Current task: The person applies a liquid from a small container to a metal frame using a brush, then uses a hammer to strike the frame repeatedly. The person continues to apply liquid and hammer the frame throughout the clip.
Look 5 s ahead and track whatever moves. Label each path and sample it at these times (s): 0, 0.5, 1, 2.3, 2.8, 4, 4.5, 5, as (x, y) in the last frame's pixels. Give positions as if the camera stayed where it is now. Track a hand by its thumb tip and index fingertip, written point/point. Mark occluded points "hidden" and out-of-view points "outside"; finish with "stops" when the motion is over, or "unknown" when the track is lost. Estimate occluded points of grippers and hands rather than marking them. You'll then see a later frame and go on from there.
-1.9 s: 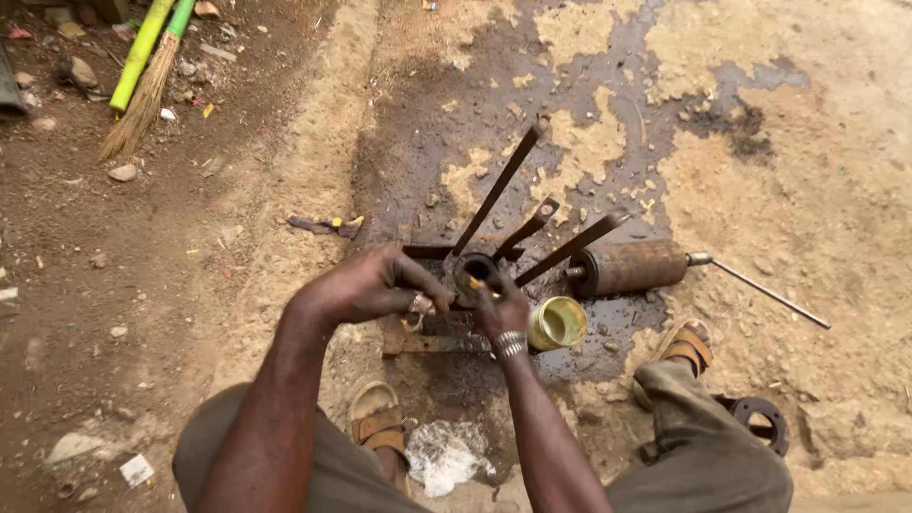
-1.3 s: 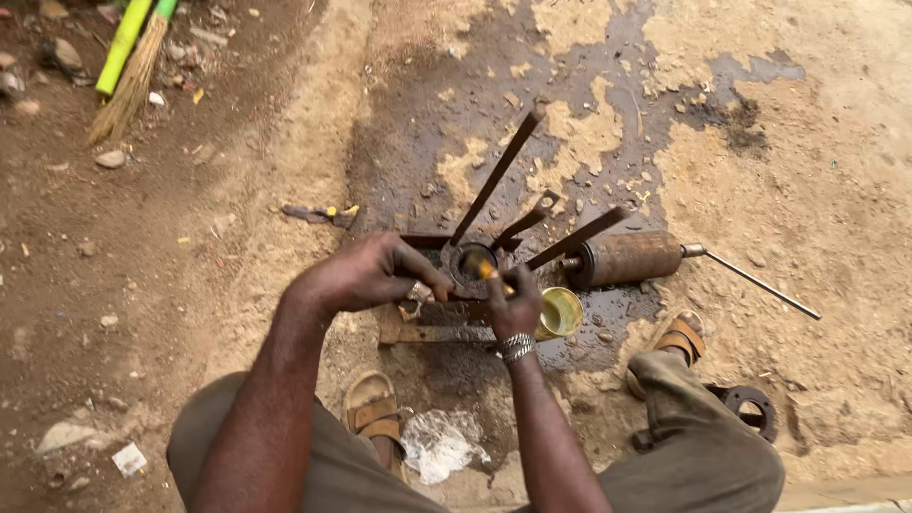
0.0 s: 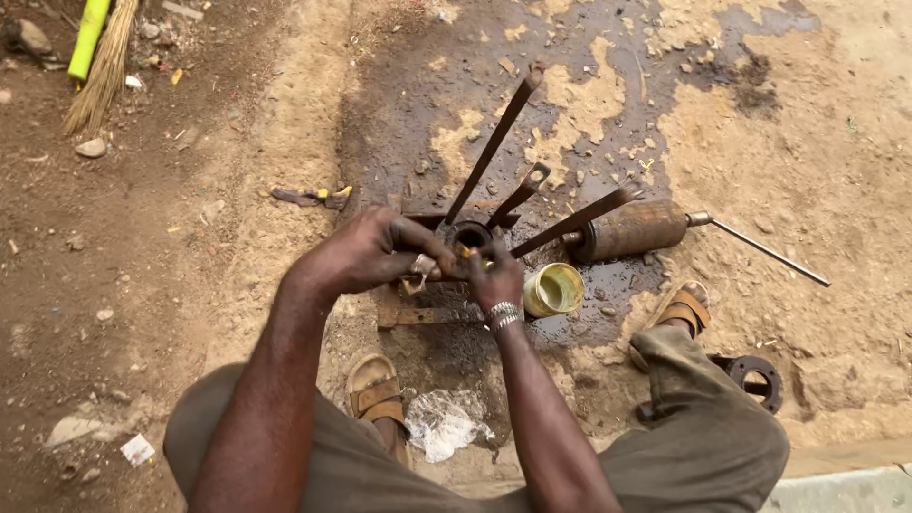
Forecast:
rusty metal frame with round hub and four long legs: (493, 202) (493, 206) (491, 207) (492, 202) (503, 199) (456, 216) (438, 181) (406, 233)
yellow metal chisel: (476, 258) (476, 256) (484, 248) (514, 327) (632, 391) (668, 239) (681, 252) (667, 243)
left hand: (424, 265)/(451, 263) (420, 264)/(446, 262) (417, 263)/(445, 262) (444, 209)/(439, 193) (479, 223)/(480, 163) (502, 266)/(537, 249) (471, 225)/(479, 200) (415, 255)/(400, 210)
right hand: (471, 251)/(476, 255) (472, 244)/(476, 248) (490, 245)/(494, 249) (513, 316)/(522, 316) (665, 389)/(668, 390) (725, 206)/(711, 219) (707, 216)/(703, 227) (691, 202)/(688, 216)

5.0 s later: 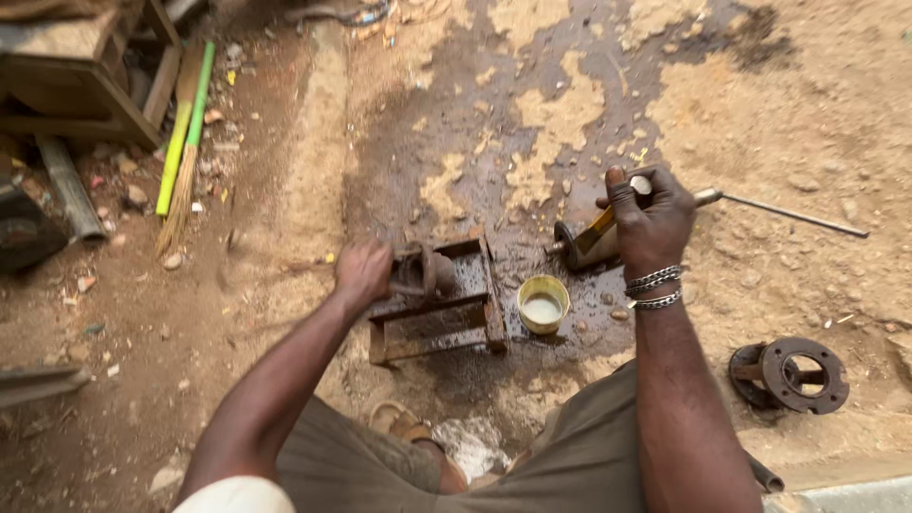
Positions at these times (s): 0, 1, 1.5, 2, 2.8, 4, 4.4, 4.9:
rusty metal frame with round hub and four long legs: (385, 271) (406, 284) (401, 286) (401, 279) (413, 284) (410, 283) (412, 278) (404, 274)
yellow metal chisel: (604, 219) (582, 234) (541, 236) (558, 251) hidden outside stops
small yellowish plastic container: (542, 304) (542, 304) (542, 304) (542, 304) (542, 304) (540, 302) (542, 279) (527, 261)
left hand: (399, 289)/(377, 251) (395, 352)/(382, 297) (384, 316)/(386, 308) (388, 303)/(386, 309) (426, 311)/(426, 298) (384, 337)/(389, 311) (379, 311)/(397, 295) (382, 303)/(402, 290)
right hand: (612, 171)/(619, 186) (594, 202)/(607, 210) (548, 226)/(570, 223) (563, 228)/(586, 224) (889, 436)/outside (529, 339)/(553, 293) (529, 292)/(547, 283) (534, 303)/(569, 263)

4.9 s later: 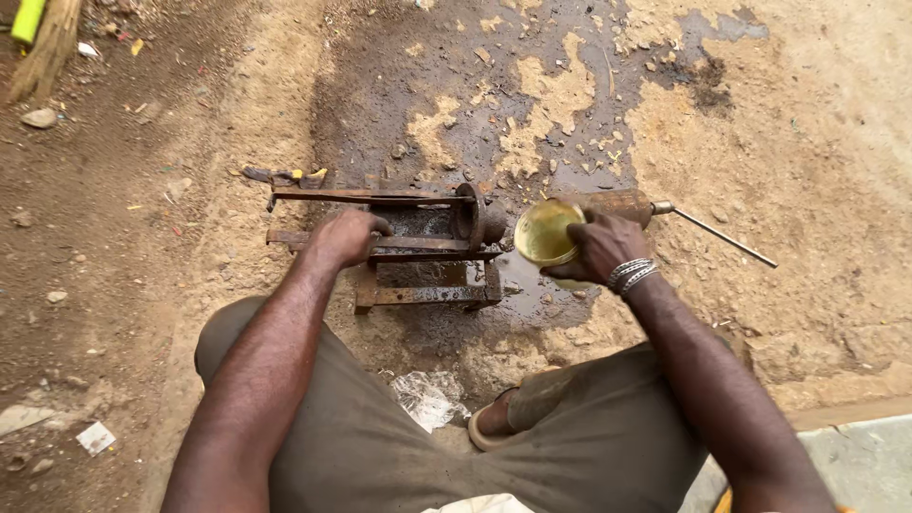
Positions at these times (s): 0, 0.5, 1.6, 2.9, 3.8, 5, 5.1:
rusty metal frame with round hub and four long legs: (406, 219) (405, 219) (401, 224) (401, 224) (406, 211) (413, 202) (415, 198)
small yellowish plastic container: (551, 237) (515, 243) (522, 206) (539, 212) (566, 239) stops
left hand: (370, 246)/(393, 236) (366, 244)/(382, 233) (364, 246)/(377, 239) (373, 258)/(379, 243) (384, 184)/(396, 183) (438, 213)/(409, 212) (444, 192)/(405, 203)
right hand: (546, 279)/(582, 247) (520, 235)/(537, 240) (527, 197)/(526, 203) (520, 240)/(556, 217) (547, 249)/(580, 236) (560, 253)/(581, 243) (560, 251)/(582, 243)

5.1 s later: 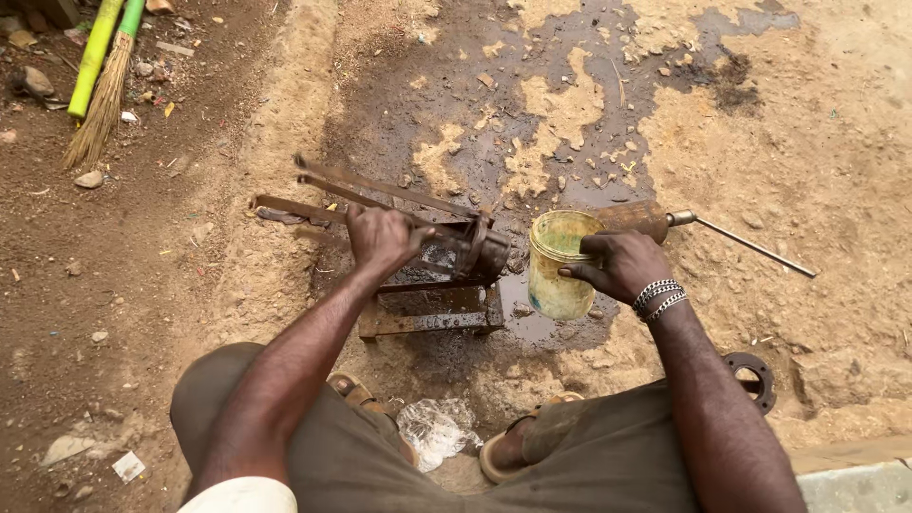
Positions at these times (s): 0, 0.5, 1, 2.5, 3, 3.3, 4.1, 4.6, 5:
rusty metal frame with round hub and four long legs: (413, 228) (408, 252) (419, 271) (415, 270) (415, 265) (415, 281) (397, 283) (409, 271) (417, 274)
small yellowish plastic container: (563, 264) (555, 258) (555, 275) (530, 273) (526, 265) (618, 249) (643, 351) stops
hammer with steel handle: hidden hidden hidden hidden hidden hidden (687, 463) (723, 424) (758, 387)
left hand: (441, 220)/(405, 233) (425, 218)/(398, 213) (422, 271)/(422, 252) (409, 271)/(422, 264) (403, 270)/(423, 259) (411, 273)/(426, 248) (358, 310)/(346, 276) (406, 336)/(392, 304) (391, 309)/(384, 277)
right hand: (563, 272)/(589, 262) (554, 268)/(580, 255) (541, 281)/(574, 266) (500, 262)/(549, 250) (502, 260)/(544, 249) (628, 262)/(650, 252) (655, 378)/(670, 360) (658, 418)/(667, 403) (751, 423)/(759, 399)

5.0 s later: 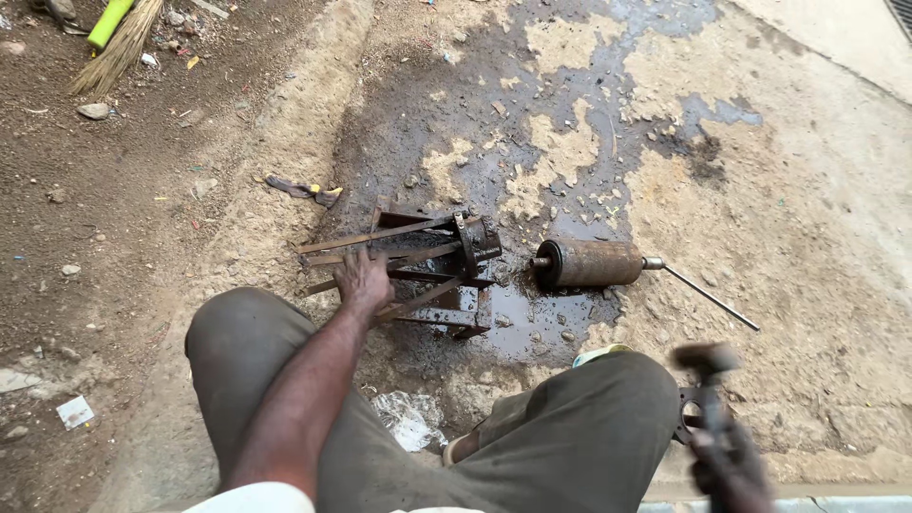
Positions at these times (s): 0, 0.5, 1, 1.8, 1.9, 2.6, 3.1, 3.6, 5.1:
rusty metal frame with round hub and four long legs: (413, 261) (418, 257) (411, 265) (415, 264) (409, 266) (416, 269) (417, 267) (413, 267) (364, 265)
hammer with steel handle: (710, 406) (817, 319) (517, 258) (554, 263) (508, 279) (527, 263) (529, 259) (544, 254) (479, 266)
left hand: (383, 288)/(382, 257) (394, 263)/(378, 271) (387, 275)/(370, 288) (385, 280)/(365, 293) (379, 276)/(369, 290) (376, 281)/(367, 287) (375, 278)/(364, 282) (370, 286)/(369, 276) (331, 288)/(325, 273)
right hand: (700, 438)/(709, 419) (783, 305)/(758, 298) (496, 271)/(501, 277) (521, 259)/(525, 264) (493, 293)/(499, 288) (500, 277)/(512, 281) (502, 270)/(505, 276) (522, 264)/(523, 263) (468, 283)/(468, 267)

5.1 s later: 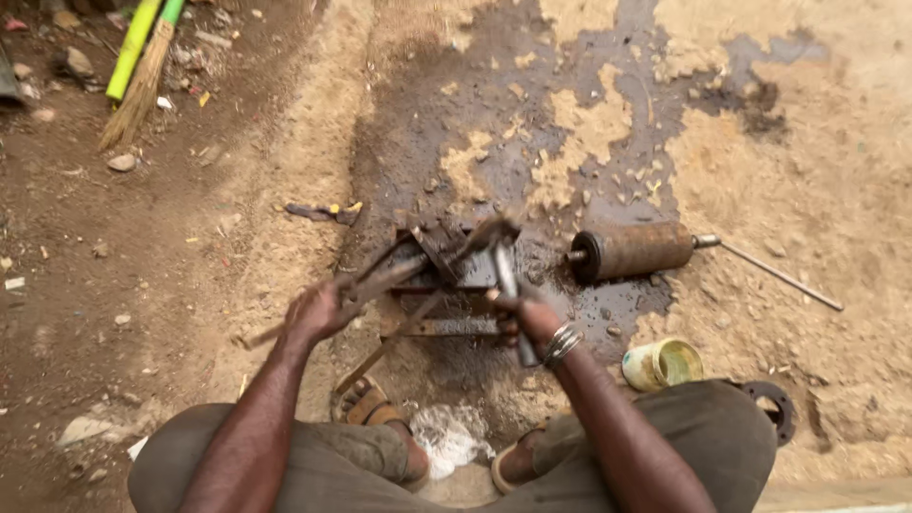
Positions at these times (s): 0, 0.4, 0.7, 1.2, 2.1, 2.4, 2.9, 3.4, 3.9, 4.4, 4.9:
rusty metal frame with round hub and four long legs: (392, 282) (409, 267) (421, 270) (435, 267) (428, 269) (424, 267) (422, 269) (419, 268) (413, 269) (406, 275) (399, 274)
hammer with steel handle: (506, 278) (556, 261) (671, 237) (697, 280) (607, 258) (520, 285) (525, 282) (562, 276) (583, 269) (614, 259) (565, 267)
left hand: (362, 310)/(354, 295) (391, 269)/(379, 262) (404, 269)/(391, 267) (425, 277)/(402, 284) (414, 255)/(383, 280) (419, 251)/(396, 264) (404, 254)/(384, 276) (408, 254)/(377, 277) (407, 259)/(375, 281) (410, 260)/(380, 273) (406, 254)/(390, 270)
right hand: (495, 297)/(495, 278) (539, 275)/(541, 273) (633, 248)/(640, 246) (607, 275)/(620, 259) (575, 279)/(578, 281) (493, 300)/(492, 291) (513, 289)/(516, 284) (516, 278)/(523, 266) (542, 254)/(549, 258) (555, 251)/(565, 251) (537, 280)/(548, 280)

